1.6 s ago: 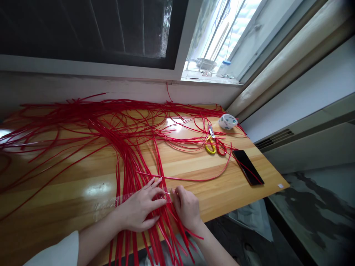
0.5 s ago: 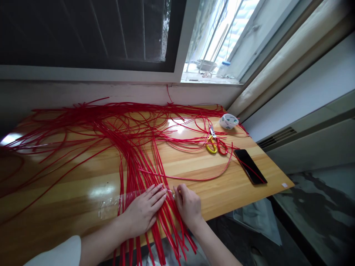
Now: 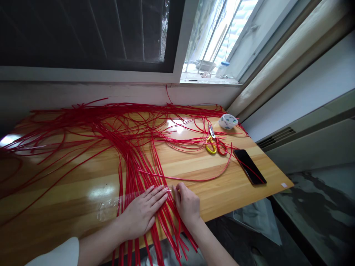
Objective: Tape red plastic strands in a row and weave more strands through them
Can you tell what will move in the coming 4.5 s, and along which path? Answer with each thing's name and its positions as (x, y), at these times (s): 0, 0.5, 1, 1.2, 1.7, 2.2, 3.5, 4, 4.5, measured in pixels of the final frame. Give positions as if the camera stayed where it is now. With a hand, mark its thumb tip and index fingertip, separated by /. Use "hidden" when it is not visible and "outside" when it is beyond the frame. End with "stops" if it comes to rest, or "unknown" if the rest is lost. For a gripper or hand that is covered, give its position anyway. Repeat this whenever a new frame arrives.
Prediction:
single red plastic strand: (192, 181) (192, 181) (192, 181) (192, 181) (193, 175) (185, 172) (186, 172) (185, 174) (187, 179)
left hand: (150, 214)/(170, 196) (153, 212)/(171, 195) (163, 217)/(173, 196) (172, 211)/(180, 195) (150, 180)/(156, 176) (142, 175)/(137, 179) (144, 162)/(141, 164) (147, 160)/(145, 161) (142, 160)/(138, 153)
right hand: (176, 187)/(177, 193) (176, 186)/(174, 182) (187, 187)/(178, 181) (189, 188)/(184, 183) (180, 176)/(176, 176) (175, 176)/(166, 172) (151, 168)/(150, 170) stops

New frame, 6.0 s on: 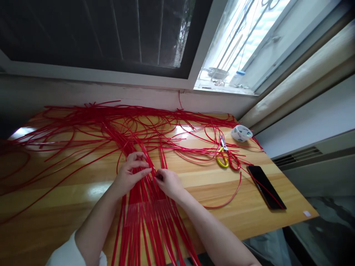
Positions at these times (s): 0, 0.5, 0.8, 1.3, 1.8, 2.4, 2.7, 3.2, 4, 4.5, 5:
single red plastic strand: (201, 205) (212, 214) (214, 215) (203, 207) (200, 198) (192, 190) (189, 190) (201, 204) (197, 202) stops
left hand: (150, 169)/(150, 168) (144, 178)/(148, 159) (142, 159)/(135, 144) (136, 156)/(142, 153) (146, 163)/(152, 163) (132, 183)/(131, 182) (134, 177)/(132, 175) (141, 170)/(145, 170) (143, 142)/(134, 135) (166, 140)/(168, 129) (148, 169)/(148, 170)
right hand: (154, 178)/(155, 179) (157, 178)/(159, 180) (156, 179)/(159, 182) (152, 178)/(154, 180) (154, 191)/(156, 190) (170, 168)/(174, 157) (154, 194)/(146, 186) (153, 185)/(151, 183) (153, 185)/(152, 182) (155, 183)/(154, 181) (153, 178)/(155, 178)

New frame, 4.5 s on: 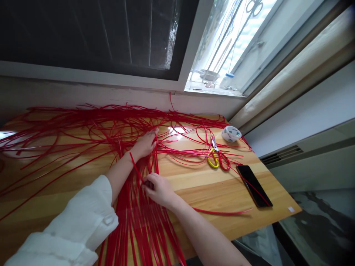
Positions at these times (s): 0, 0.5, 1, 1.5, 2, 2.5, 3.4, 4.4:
single red plastic strand: (189, 206) (186, 206) (187, 202) (186, 202) (186, 205) (199, 215) (182, 203) (183, 203)
left hand: (157, 142)/(158, 131) (137, 173)/(136, 174) (136, 190)/(137, 187) (138, 179)/(135, 177) (137, 177)/(137, 174) (140, 183)/(142, 169) (122, 175)/(110, 164) (131, 179)/(130, 171)
right hand: (144, 188)/(143, 185) (142, 182)/(144, 182) (141, 188)/(142, 186) (143, 183)/(144, 183) (142, 179)/(143, 179) (142, 186)/(140, 187) (140, 179)/(137, 183) (139, 182)/(138, 181)

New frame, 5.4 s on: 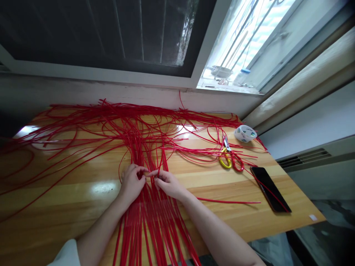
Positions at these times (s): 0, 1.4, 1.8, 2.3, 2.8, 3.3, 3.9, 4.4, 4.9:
single red plastic strand: (197, 199) (191, 197) (192, 197) (193, 197) (188, 198) (180, 191) (179, 191) (180, 193) (181, 193)
left hand: (143, 175)/(147, 172) (145, 171)/(143, 168) (145, 170)/(144, 171) (148, 178)/(155, 173) (128, 167)/(121, 155) (124, 181)/(125, 163) (126, 190)/(134, 176) (129, 181)/(133, 166) (143, 179)/(142, 178)
right hand: (156, 179)/(148, 176) (153, 177)/(149, 175) (152, 178)/(150, 177) (151, 186)/(150, 189) (158, 173)/(154, 168) (155, 181)/(151, 169) (157, 187)/(157, 172) (148, 189)/(145, 187) (152, 186)/(149, 185)

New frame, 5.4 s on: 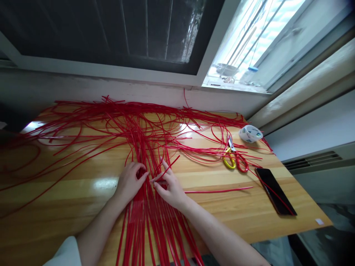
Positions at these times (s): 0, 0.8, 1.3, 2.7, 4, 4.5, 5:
left hand: (146, 172)/(145, 170) (149, 174)/(146, 177) (144, 169)/(145, 163) (109, 170)/(102, 166) (133, 174)/(139, 172) (143, 174)/(139, 173) (142, 174)/(138, 178)
right hand: (155, 184)/(152, 183) (154, 182)/(151, 180) (156, 189)/(148, 189) (147, 186)/(146, 185) (152, 179)/(149, 181) (151, 178)/(150, 179) (149, 177)/(150, 180)

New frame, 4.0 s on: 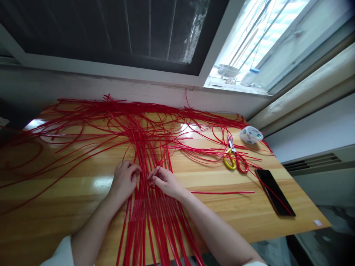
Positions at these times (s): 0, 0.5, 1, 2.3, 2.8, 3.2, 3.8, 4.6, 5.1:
single red plastic strand: (190, 192) (190, 192) (190, 192) (184, 189) (179, 192) stops
left hand: (135, 172)/(140, 170) (144, 172)/(141, 172) (144, 173)/(140, 176) (130, 182)/(131, 179) (144, 199)/(151, 189) (145, 196)/(154, 180) (145, 196)/(149, 178) (147, 205)/(151, 180) (148, 207)/(145, 177)
right hand: (154, 177)/(151, 179) (153, 177)/(151, 178) (151, 176)/(151, 178) (172, 165)/(168, 164) (165, 186)/(162, 168) (164, 189)/(166, 170) (146, 212)/(144, 183) (148, 185)/(149, 179) (153, 192)/(151, 193)

